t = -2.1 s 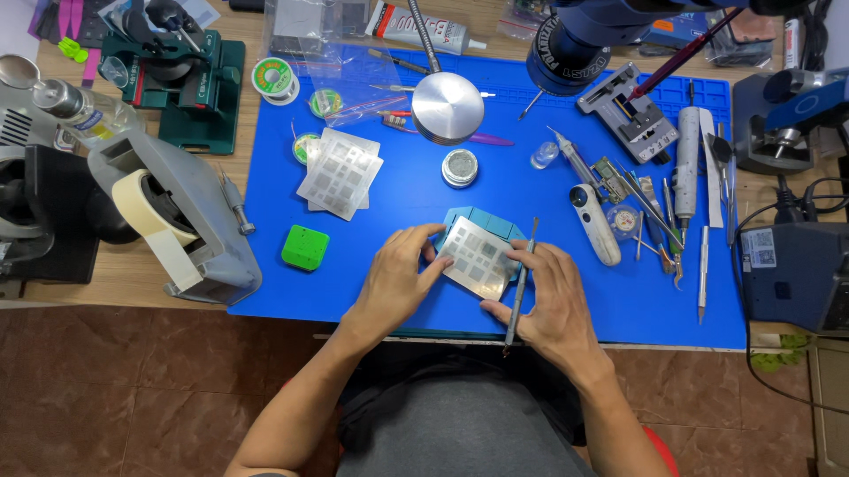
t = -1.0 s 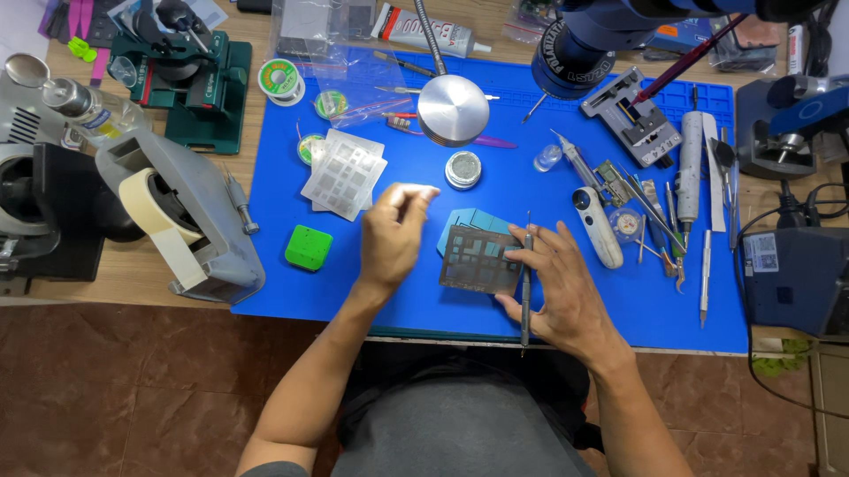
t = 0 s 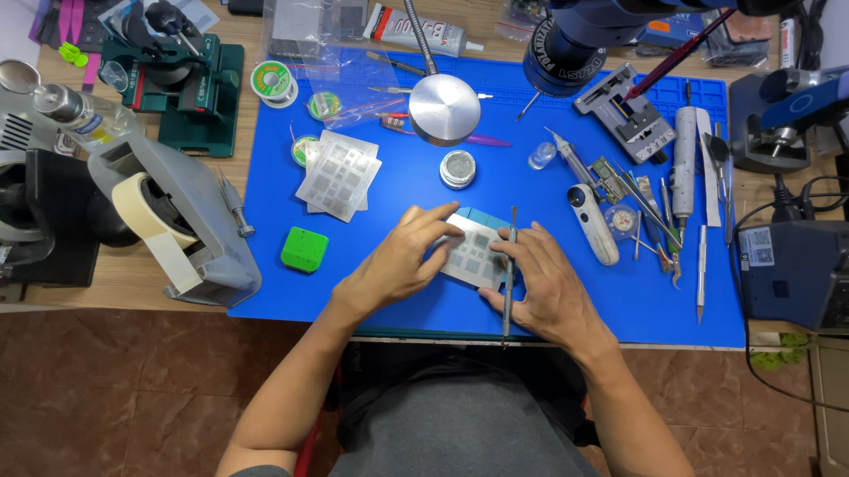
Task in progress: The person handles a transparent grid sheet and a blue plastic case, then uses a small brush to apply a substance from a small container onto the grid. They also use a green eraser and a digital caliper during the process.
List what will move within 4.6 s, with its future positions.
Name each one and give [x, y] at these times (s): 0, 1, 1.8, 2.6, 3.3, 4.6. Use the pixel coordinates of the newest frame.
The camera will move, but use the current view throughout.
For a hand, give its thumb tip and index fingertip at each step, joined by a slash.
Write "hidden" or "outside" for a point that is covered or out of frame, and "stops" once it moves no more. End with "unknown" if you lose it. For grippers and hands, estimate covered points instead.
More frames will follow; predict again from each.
metal grid stencil sheet: [472, 253] [477, 268] [484, 207] [479, 210] [477, 223] [489, 247]
light blue plastic stencil holder: [479, 244] [482, 252] [487, 188] [480, 193] [480, 207] [489, 233]
gray-handled metal spatula tool: [509, 277] [522, 285] [560, 250] [556, 251] [568, 252] [532, 246]
left hand: [446, 244]/[463, 233] [454, 253]/[455, 212] [457, 211]/[461, 166] [462, 218]/[450, 167] [463, 216]/[457, 178] [464, 229]/[460, 209]
right hand: [482, 289]/[491, 245] [491, 299]/[499, 256] [527, 208]/[557, 210] [518, 216]/[548, 214] [523, 218]/[561, 211] [501, 228]/[531, 209]

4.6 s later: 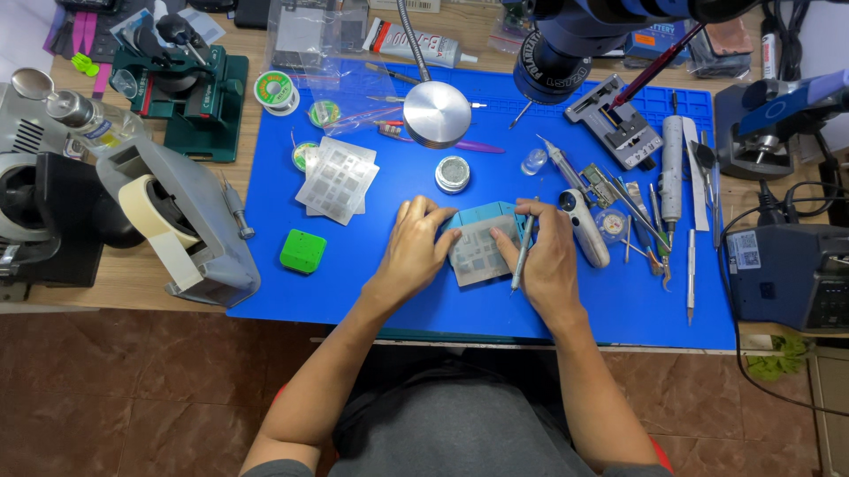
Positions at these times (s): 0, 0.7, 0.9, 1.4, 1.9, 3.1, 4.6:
round silver gooseneck lamp: [436, 113] [436, 113] [444, 115] [379, 17] [355, 93] [471, 141] [438, 135]
left hand: [458, 233]/[455, 214] [441, 161]/[396, 104] [454, 146]/[419, 89] [402, 45]/outside [367, 128]/[293, 39] [495, 149]/[466, 120] [465, 157]/[450, 103]

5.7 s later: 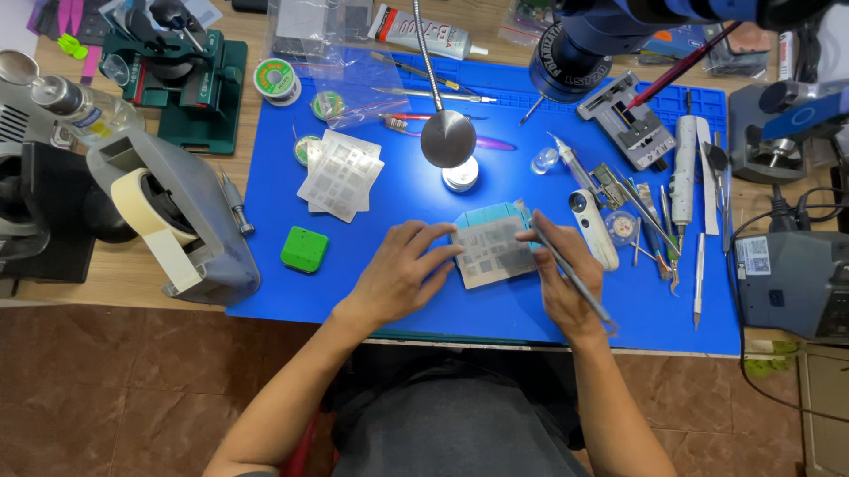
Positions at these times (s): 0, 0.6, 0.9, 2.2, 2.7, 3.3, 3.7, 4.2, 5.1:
gray-handled metal spatula tool: [569, 270] [538, 273] [538, 274] [519, 278] [511, 282] [523, 285] [521, 282] [515, 280] [529, 287]
left hand: [448, 260]/[458, 247] [451, 264]/[466, 244] [452, 265]/[465, 245] [458, 276]/[467, 243] [453, 272]/[466, 243] stops
right hand: [538, 242]/[529, 218] [500, 251]/[498, 240] [502, 252]/[499, 242] [484, 252]/[485, 245] [478, 250]/[481, 248] [484, 253]/[488, 256] [479, 251]/[483, 253] [476, 250]/[479, 252] [487, 252]/[488, 253]

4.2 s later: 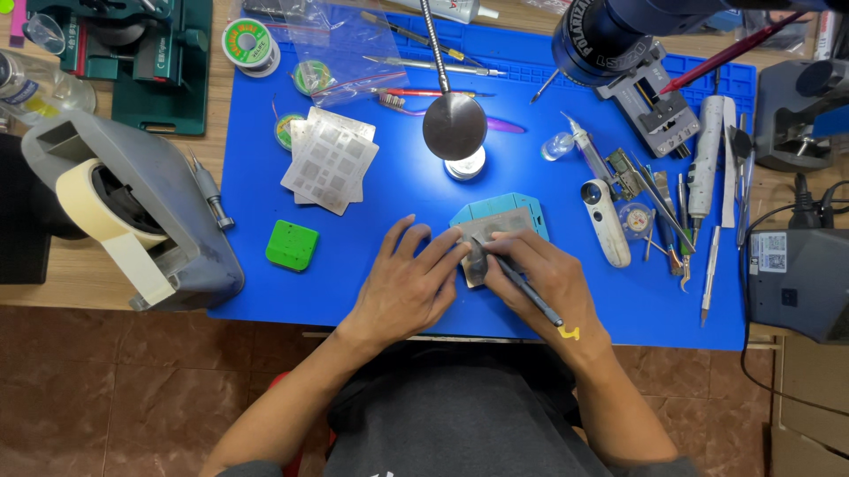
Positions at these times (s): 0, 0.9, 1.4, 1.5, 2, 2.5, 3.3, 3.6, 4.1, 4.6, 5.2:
metal grid stencil sheet: [499, 248] [498, 248] [499, 247] [499, 248] [499, 248] [499, 248] [498, 248] [499, 249] [490, 247] [465, 264] [455, 272]
light blue plastic stencil holder: [500, 235] [500, 235] [501, 234] [500, 234] [500, 234] [500, 235] [500, 234] [500, 235] [498, 237] [479, 267] [469, 280]
gray-handled metal spatula tool: [525, 288] [541, 296] [520, 302] [521, 304] [536, 292] [532, 284] [532, 283] [562, 255] [557, 256] [546, 301] [538, 289]
left hand: [451, 271]/[468, 241] [451, 272]/[469, 242] [450, 271]/[469, 241] [450, 271]/[469, 242] [449, 271]/[467, 244] [450, 271]/[467, 246] [449, 271]/[468, 246] [449, 271]/[465, 241] [447, 266]/[423, 206] [424, 252]/[394, 202] [464, 337]/[420, 257]
right hand: [483, 253]/[486, 255] [494, 256]/[496, 256] [488, 267]/[488, 261] [490, 267]/[490, 262] [489, 259]/[493, 260] [489, 252]/[491, 256] [490, 250]/[490, 253] [531, 230]/[519, 215] [535, 232]/[530, 210] [525, 274]/[518, 257] [517, 263]/[510, 249]

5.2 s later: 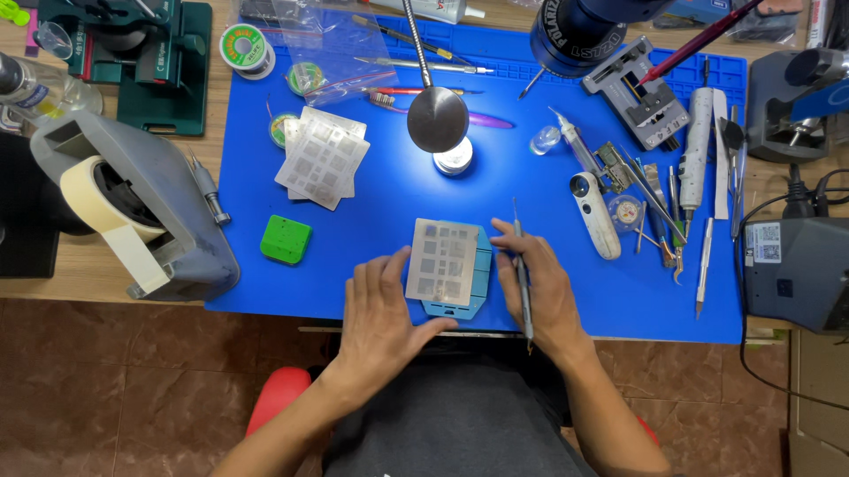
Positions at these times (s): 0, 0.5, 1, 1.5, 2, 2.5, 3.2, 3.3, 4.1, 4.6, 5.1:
metal grid stencil sheet: [442, 262] [441, 225] [457, 230] stops
light blue plastic stencil holder: [455, 270] [440, 238] [457, 244] stops
gray-handled metal spatula tool: [523, 278] [548, 276] [554, 299] [541, 280] [522, 292] [527, 301] [536, 279] [535, 275] [534, 290] [550, 280] [532, 291]
left hand: [453, 327]/[407, 248] [411, 278]/[384, 215] [457, 287]/[437, 245] [474, 289]/[466, 248] [473, 287]/[465, 249] stops
right hand: [502, 253]/[494, 239] [530, 248]/[521, 220] [509, 261]/[511, 248] [496, 247]/[501, 243] [482, 257]/[483, 253] [486, 263]/[488, 262] [486, 248]/[487, 251] [488, 247]/[486, 249] [484, 255]/[483, 257] [500, 244]/[496, 239] [491, 252]/[497, 253]

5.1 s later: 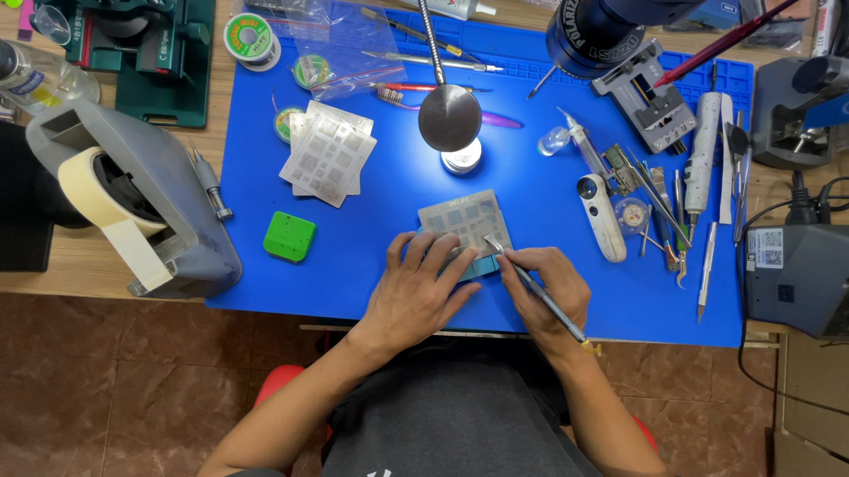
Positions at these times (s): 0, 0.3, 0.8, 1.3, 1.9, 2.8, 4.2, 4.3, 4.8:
gray-handled metal spatula tool: [540, 293] [531, 297] [527, 301] [542, 298] [543, 295] [562, 292] [543, 274] [535, 275] [532, 273]
white handheld magnifier: [601, 217] [601, 217] [601, 217] [601, 217] [601, 217] [601, 217] [514, 259] [509, 256] [510, 254]
left hand: [478, 283]/[473, 251] [478, 282]/[471, 251] [478, 282]/[471, 251] [478, 283]/[471, 251] [477, 282]/[473, 251] [464, 269]/[462, 247] [446, 269]/[419, 220] [447, 269]/[417, 216] [445, 270]/[412, 208]
right hand: [499, 253]/[505, 254] [494, 256]/[499, 259] [492, 260]/[496, 265] [498, 257]/[501, 262] [497, 257]/[500, 264] [546, 265]/[548, 247] [504, 266]/[520, 244] [500, 266]/[509, 239] [500, 265]/[506, 235]

